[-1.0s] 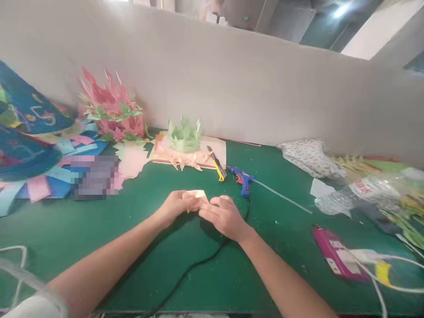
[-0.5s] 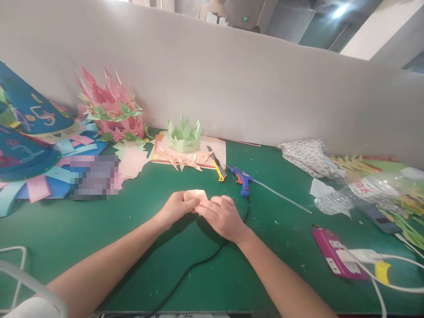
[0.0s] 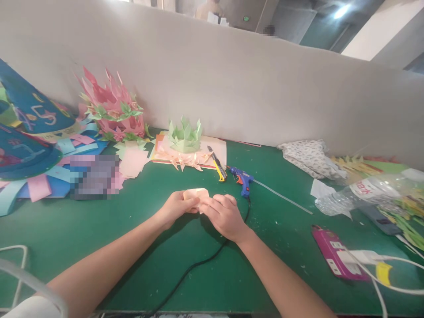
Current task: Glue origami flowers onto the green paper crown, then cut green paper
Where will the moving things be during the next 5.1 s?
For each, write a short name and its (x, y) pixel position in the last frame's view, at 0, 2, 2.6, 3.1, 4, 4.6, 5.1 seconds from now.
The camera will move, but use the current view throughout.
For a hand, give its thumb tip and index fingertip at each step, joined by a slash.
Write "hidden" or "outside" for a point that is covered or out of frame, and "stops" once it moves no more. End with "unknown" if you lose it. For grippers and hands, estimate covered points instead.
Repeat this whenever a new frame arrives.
right hand: (206, 208)/(201, 210) (208, 200)/(205, 201) (211, 195)/(209, 205) (212, 193)/(207, 202) (206, 200)/(204, 204) stops

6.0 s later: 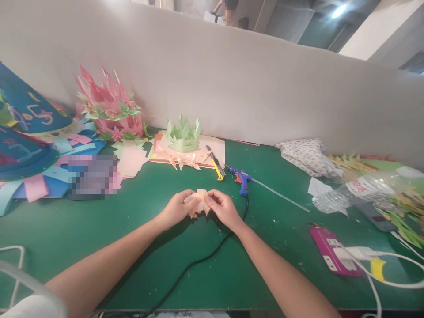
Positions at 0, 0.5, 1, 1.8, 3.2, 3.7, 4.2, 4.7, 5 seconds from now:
left hand: (202, 197)/(200, 202) (202, 199)/(199, 205) (201, 202)/(198, 206) (201, 201)/(199, 205) (201, 196)/(198, 199) (199, 193)/(197, 196) (200, 194)/(197, 190) (197, 192)/(195, 194) (199, 194)/(196, 198)
right hand: (206, 197)/(205, 202) (205, 200)/(205, 202) (205, 198)/(206, 203) (205, 199)/(205, 203) (202, 202)/(204, 206) (204, 200)/(205, 205) (206, 197)/(207, 202) (205, 203)/(204, 190) (204, 204)/(203, 196)

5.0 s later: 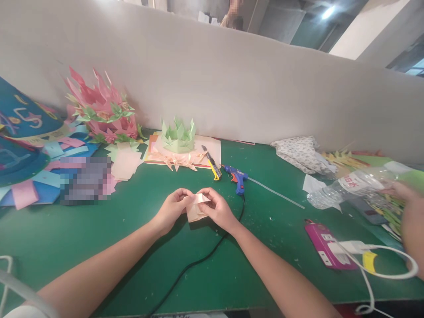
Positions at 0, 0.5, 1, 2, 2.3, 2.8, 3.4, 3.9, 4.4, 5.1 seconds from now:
peach origami paper: (197, 208) (199, 210) (197, 209) (199, 211) (199, 212) (201, 212) (195, 213) (193, 203) (193, 202) (193, 198)
left hand: (195, 194)/(192, 199) (198, 200)/(192, 201) (198, 199)/(193, 196) (198, 199)/(197, 201) (197, 197)/(195, 202) (197, 196)/(195, 202) (197, 198)/(196, 199) (197, 205)/(195, 190) (196, 202)/(194, 192) (192, 198)/(190, 190)
right hand: (200, 205)/(199, 197) (201, 206)/(199, 199) (201, 203)/(202, 196) (203, 201)/(202, 202) (203, 201)/(203, 202) (203, 198)/(204, 200) (203, 196)/(201, 200) (204, 194)/(202, 196) (202, 198)/(200, 195) (198, 203)/(198, 206)

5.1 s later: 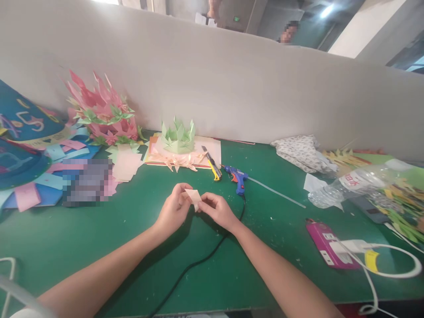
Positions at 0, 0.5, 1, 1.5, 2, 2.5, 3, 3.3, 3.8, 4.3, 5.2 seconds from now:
peach origami paper: (193, 199) (193, 199) (193, 198) (193, 200) (193, 204) (192, 208) (193, 211) (193, 207) (190, 205) (195, 206) (197, 211)
left hand: (192, 198)/(191, 190) (195, 200)/(188, 189) (197, 199)/(189, 189) (198, 199)/(192, 192) (195, 194)/(192, 199) (195, 195)/(193, 197) (197, 197)/(194, 200) (193, 193)/(190, 198) (195, 194)/(190, 190) (196, 198)/(192, 198) (199, 198)/(197, 201)
right hand: (198, 203)/(198, 206) (199, 201)/(199, 202) (199, 202)/(200, 205) (198, 204)/(202, 207) (196, 207)/(204, 211) (198, 204)/(199, 206) (201, 201)/(206, 209) (201, 200)/(204, 205) (200, 201)/(204, 206) (203, 196)/(203, 202) (203, 196)/(202, 200)

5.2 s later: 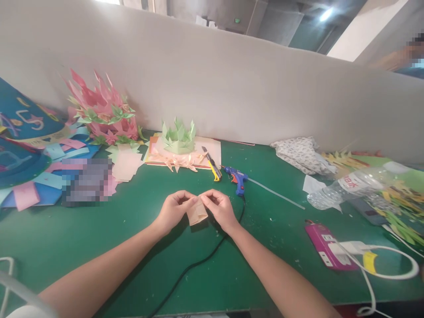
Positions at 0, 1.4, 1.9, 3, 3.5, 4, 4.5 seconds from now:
peach origami paper: (197, 211) (205, 207) (206, 207) (204, 212) (205, 212) (201, 204) (202, 206)
left hand: (199, 198)/(197, 202) (200, 202)/(201, 200) (199, 204)/(200, 195) (200, 204)/(194, 208) (203, 208)/(199, 213) (199, 200)/(193, 203) (198, 202)/(204, 200)
right hand: (203, 197)/(202, 201) (205, 198)/(206, 200) (204, 204)/(203, 198) (202, 204)/(204, 205) (206, 202)/(203, 203) (217, 188)/(210, 182) (206, 198)/(205, 192)

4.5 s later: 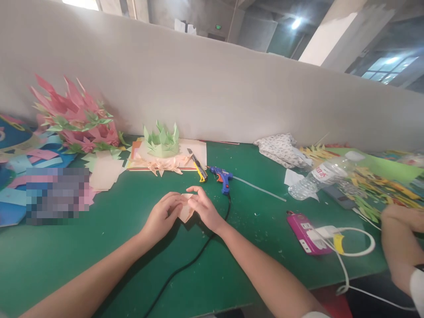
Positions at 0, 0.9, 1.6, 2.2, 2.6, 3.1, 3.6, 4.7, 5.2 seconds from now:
peach origami paper: (186, 208) (184, 215) (184, 218) (185, 217) (184, 217) (183, 216) (182, 217) (185, 214) (185, 212)
left hand: (181, 205)/(188, 202) (185, 208)/(180, 205) (181, 201)/(180, 203) (183, 202)/(179, 205) (181, 201)/(179, 205) (181, 201)/(178, 205) (181, 202)/(177, 204) (182, 203)/(177, 199) (182, 203)/(176, 197)
right hand: (189, 200)/(189, 194) (183, 203)/(185, 205) (181, 208)/(183, 208) (181, 208)/(183, 209) (181, 208)/(185, 212) (181, 208)/(184, 211) (181, 209)/(183, 211) (183, 205)/(186, 200) (185, 203)/(186, 199)

